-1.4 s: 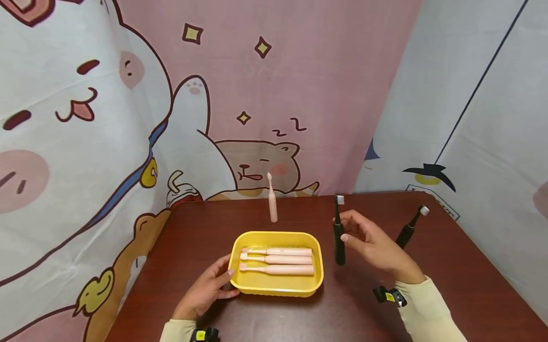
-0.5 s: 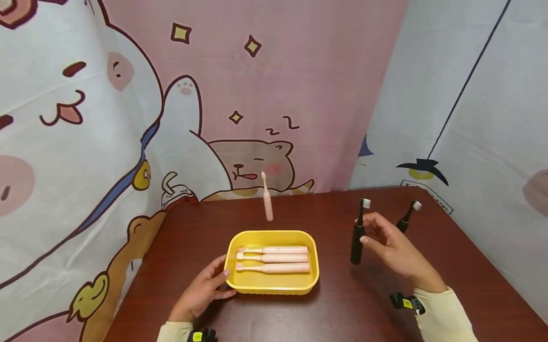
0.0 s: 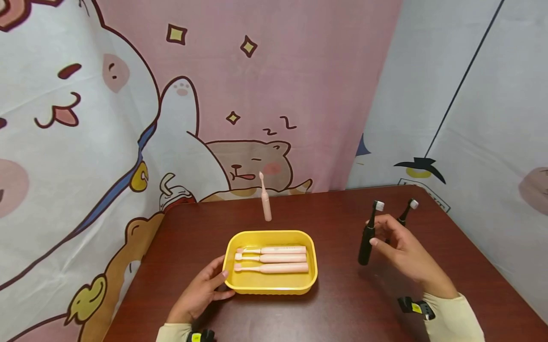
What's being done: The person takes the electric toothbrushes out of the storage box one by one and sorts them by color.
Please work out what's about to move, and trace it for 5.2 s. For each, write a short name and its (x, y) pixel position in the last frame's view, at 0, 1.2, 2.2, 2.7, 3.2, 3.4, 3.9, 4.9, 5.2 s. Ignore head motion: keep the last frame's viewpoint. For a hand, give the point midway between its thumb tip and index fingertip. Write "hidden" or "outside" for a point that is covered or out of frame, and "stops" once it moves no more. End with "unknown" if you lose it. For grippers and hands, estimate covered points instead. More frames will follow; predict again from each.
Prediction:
black electric toothbrush: (368, 237) (411, 239) (406, 240) stops
right hand: (376, 233) (420, 237) (415, 238) (419, 241) (419, 242) (419, 241) (452, 216) (370, 203) (332, 216)

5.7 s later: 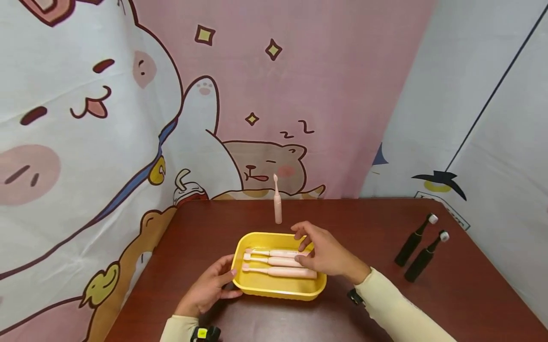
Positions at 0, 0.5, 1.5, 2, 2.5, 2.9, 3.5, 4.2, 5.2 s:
pink electric toothbrush: (282, 272) (282, 272) (282, 275) (281, 278) (280, 285) (280, 286) (280, 286) (282, 251) (291, 221)
right hand: (299, 246) (289, 259) (285, 273) (288, 278) (288, 287) (287, 288) (285, 284) (283, 247) (294, 216)

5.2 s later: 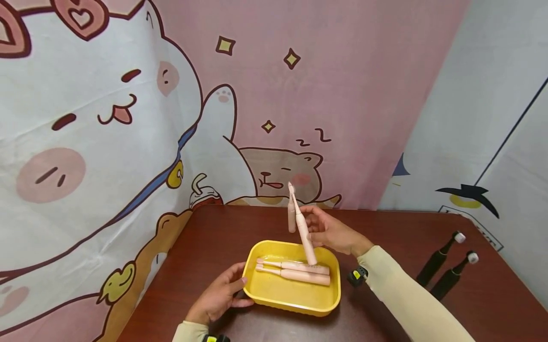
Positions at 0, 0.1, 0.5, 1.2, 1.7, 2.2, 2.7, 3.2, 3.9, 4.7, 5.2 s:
pink electric toothbrush: (304, 230) (306, 225) (310, 216) (309, 209) (308, 207) (306, 210) stops
right hand: (307, 225) (310, 221) (314, 213) (314, 208) (313, 208) (311, 210) (309, 211) (310, 213) (310, 213) (316, 209) (324, 201)

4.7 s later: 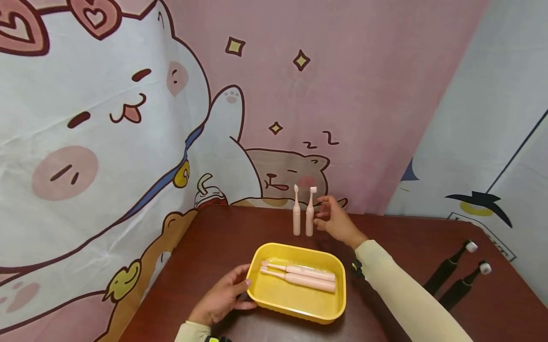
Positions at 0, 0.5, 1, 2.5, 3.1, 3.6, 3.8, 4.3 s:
right hand: (322, 212) (331, 205) (319, 212) (293, 269) (294, 274) (295, 279) (296, 282) (299, 286)

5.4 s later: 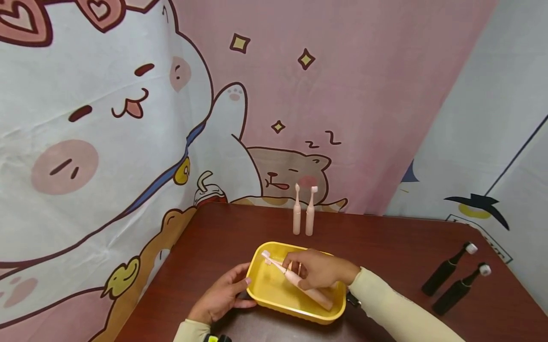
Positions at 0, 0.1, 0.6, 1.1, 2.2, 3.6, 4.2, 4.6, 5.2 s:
pink electric toothbrush: (299, 281) (299, 281) (299, 271) (300, 266) (307, 239) (329, 213) stops
right hand: (298, 281) (298, 279) (299, 269) (298, 260) (310, 233) (335, 209) (337, 206) (335, 207) (335, 210)

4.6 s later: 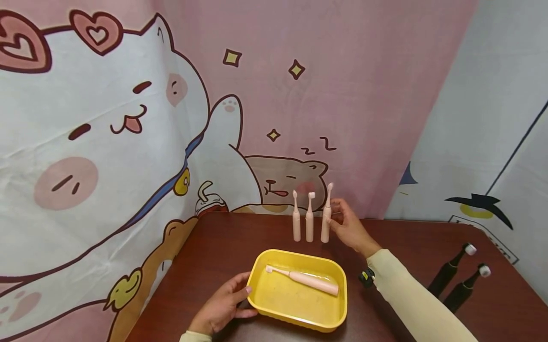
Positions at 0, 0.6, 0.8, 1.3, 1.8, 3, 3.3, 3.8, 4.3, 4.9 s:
right hand: (333, 212) (333, 214) (332, 215) (333, 217) (332, 217) (333, 218) (336, 217) (342, 215) (341, 214) (324, 226)

